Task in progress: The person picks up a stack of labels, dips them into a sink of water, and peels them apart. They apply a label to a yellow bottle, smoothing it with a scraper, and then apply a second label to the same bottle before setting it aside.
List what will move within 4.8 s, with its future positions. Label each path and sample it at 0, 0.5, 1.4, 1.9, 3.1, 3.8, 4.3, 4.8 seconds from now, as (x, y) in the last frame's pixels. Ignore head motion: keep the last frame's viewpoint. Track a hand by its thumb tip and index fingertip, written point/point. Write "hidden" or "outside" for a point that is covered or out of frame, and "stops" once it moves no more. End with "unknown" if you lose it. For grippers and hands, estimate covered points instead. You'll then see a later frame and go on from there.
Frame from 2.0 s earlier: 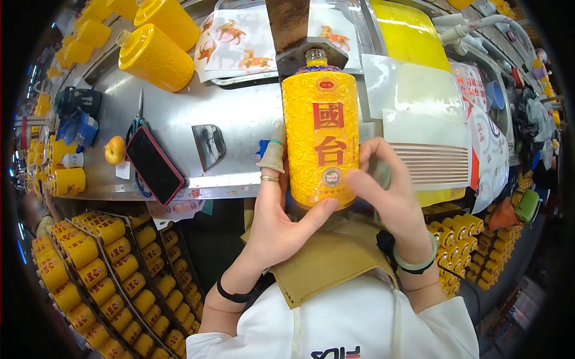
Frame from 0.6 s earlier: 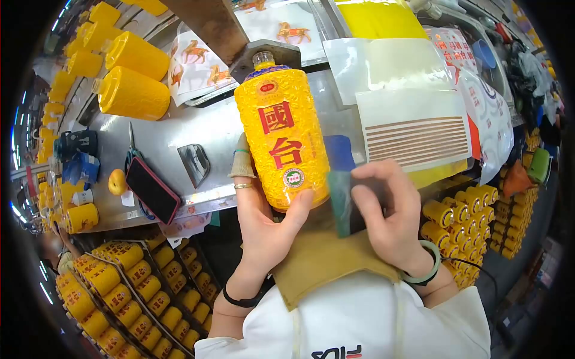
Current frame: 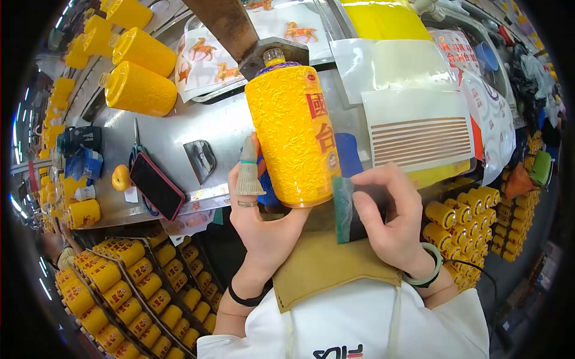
black scraper with green edge: (359, 209) (368, 196) (359, 177) (361, 174) (367, 174) (356, 178) (356, 178) (364, 175)
left hand: (312, 190)/(255, 140) (300, 190)/(255, 144) (292, 189)/(255, 134) (310, 205)/(256, 143) (318, 185)/(272, 123) (306, 187)/(261, 124) unknown
right hand: (357, 196)/(357, 182) (371, 183)/(371, 171) (324, 184)/(342, 167) (330, 173)/(339, 161) (339, 174)/(341, 165) (319, 189)/(338, 164) (319, 188)/(339, 166) (329, 183)/(341, 166)

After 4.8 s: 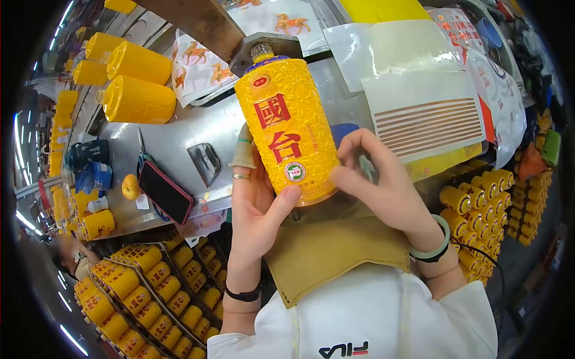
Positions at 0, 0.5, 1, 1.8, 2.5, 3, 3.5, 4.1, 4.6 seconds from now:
black scraper with green edge: (367, 168) (366, 168) (363, 168) (352, 145) (306, 156) (370, 152) (361, 176) (348, 206) (354, 212)
left hand: (300, 188)/(258, 128) (277, 188)/(247, 131) (302, 192)/(253, 130) (313, 191)/(263, 134) (318, 189)/(264, 134) (324, 206)/(245, 133) (321, 184)/(258, 124) (330, 210)/(261, 124) (314, 192)/(251, 135)
right hand: (330, 179)/(343, 160) (326, 180)/(346, 161) (322, 182)/(343, 160) (305, 163)/(332, 144) (334, 143)/(301, 127) (381, 134)/(375, 111) (371, 160)/(365, 138) (362, 187)/(357, 167) (358, 201)/(353, 185)

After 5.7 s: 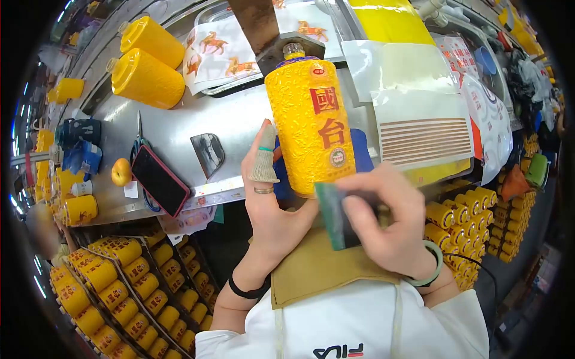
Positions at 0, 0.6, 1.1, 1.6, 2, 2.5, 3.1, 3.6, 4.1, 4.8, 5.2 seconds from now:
black scraper with green edge: (345, 215) (370, 161) (369, 162) (403, 160) (401, 163) (389, 142) (361, 176) (335, 228) (345, 225) (364, 203) (394, 169)
right hand: (351, 200)/(346, 187) (337, 175)/(354, 155) (336, 175)/(354, 154) (381, 145)/(386, 138) (380, 147)/(382, 141) (390, 141)/(390, 109) (377, 200)/(369, 190) (363, 221)/(350, 214) (362, 242)/(350, 245) (367, 209)/(378, 195) (402, 162)/(404, 140)

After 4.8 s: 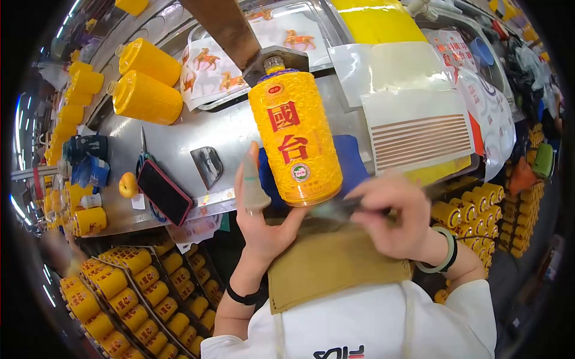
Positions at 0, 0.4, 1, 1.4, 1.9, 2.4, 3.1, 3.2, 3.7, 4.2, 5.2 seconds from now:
black scraper with green edge: (346, 210) (379, 174) (369, 193) (373, 193) (347, 213) (360, 204) (318, 172) (306, 146) (306, 217) (346, 64) (273, 151)
left hand: (305, 199)/(260, 152) (319, 196)/(328, 185) (310, 187)/(268, 147) (315, 191)/(266, 145) (321, 190)/(262, 146) (312, 193)/(265, 149) (307, 194)/(259, 149) (315, 191)/(256, 145) (305, 194)/(254, 149) (324, 195)/(270, 139) (317, 187)/(262, 135)
right hand: (351, 216)/(358, 201) (387, 167)/(388, 144) (366, 182)/(373, 173) (371, 181)/(376, 169) (343, 200)/(349, 188) (355, 189)/(360, 178) (336, 173)/(320, 142) (325, 156)/(306, 125) (344, 213)/(331, 210) (356, 64)/(344, 37) (300, 154)/(280, 131)

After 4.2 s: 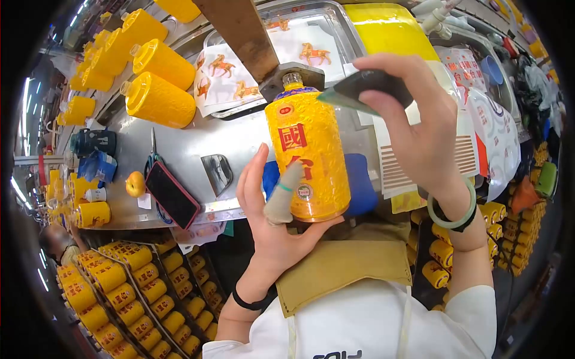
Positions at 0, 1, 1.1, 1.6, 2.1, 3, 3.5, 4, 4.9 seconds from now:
black scraper with green edge: (364, 92) (288, 171) (296, 74) (338, 169) (348, 210) (375, 183) (361, 195) (384, 190) (365, 196)
left hand: (332, 212)/(285, 158) (326, 204)/(276, 151) (338, 210)/(269, 149) (328, 206)/(273, 153) (321, 209)/(262, 153) (322, 212)/(292, 182) (321, 209)/(280, 178) (324, 208)/(313, 194) (323, 207)/(270, 164)
right hand: (373, 92)/(365, 65) (313, 174)/(296, 152) (309, 73)/(308, 61) (354, 204)/(340, 198) (363, 234)/(352, 239) (350, 201)/(360, 163) (325, 208)/(347, 170) (357, 181)/(364, 167) (334, 209)/(347, 176)

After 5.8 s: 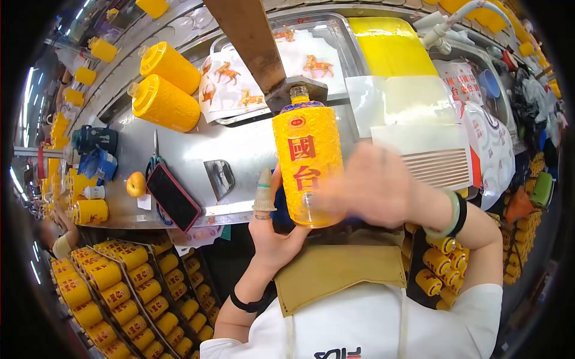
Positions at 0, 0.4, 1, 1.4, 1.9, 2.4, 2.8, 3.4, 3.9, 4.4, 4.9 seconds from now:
black scraper with green edge: (312, 201) (318, 227) (294, 158) (377, 90) (361, 139) (291, 125) (314, 208) (356, 163) (348, 172) (379, 170) (394, 164)
left hand: (313, 215)/(270, 172) (314, 215)/(271, 170) (319, 218)/(278, 176) (315, 219)/(322, 207) (335, 220)/(280, 168) (336, 218)/(277, 167) (325, 206)/(281, 162) (335, 218)/(294, 161) (329, 220)/(289, 169) (314, 216)/(297, 197) (325, 218)/(269, 160)
right hand: (337, 200)/(325, 192) (340, 228)/(324, 228) (316, 156)/(297, 139) (380, 88)/(383, 67) (367, 144)/(362, 117) (311, 130)/(295, 104) (329, 234)/(308, 235) (359, 149)/(358, 134) (358, 156)/(356, 142) (383, 158)/(381, 146) (410, 158)/(407, 139)

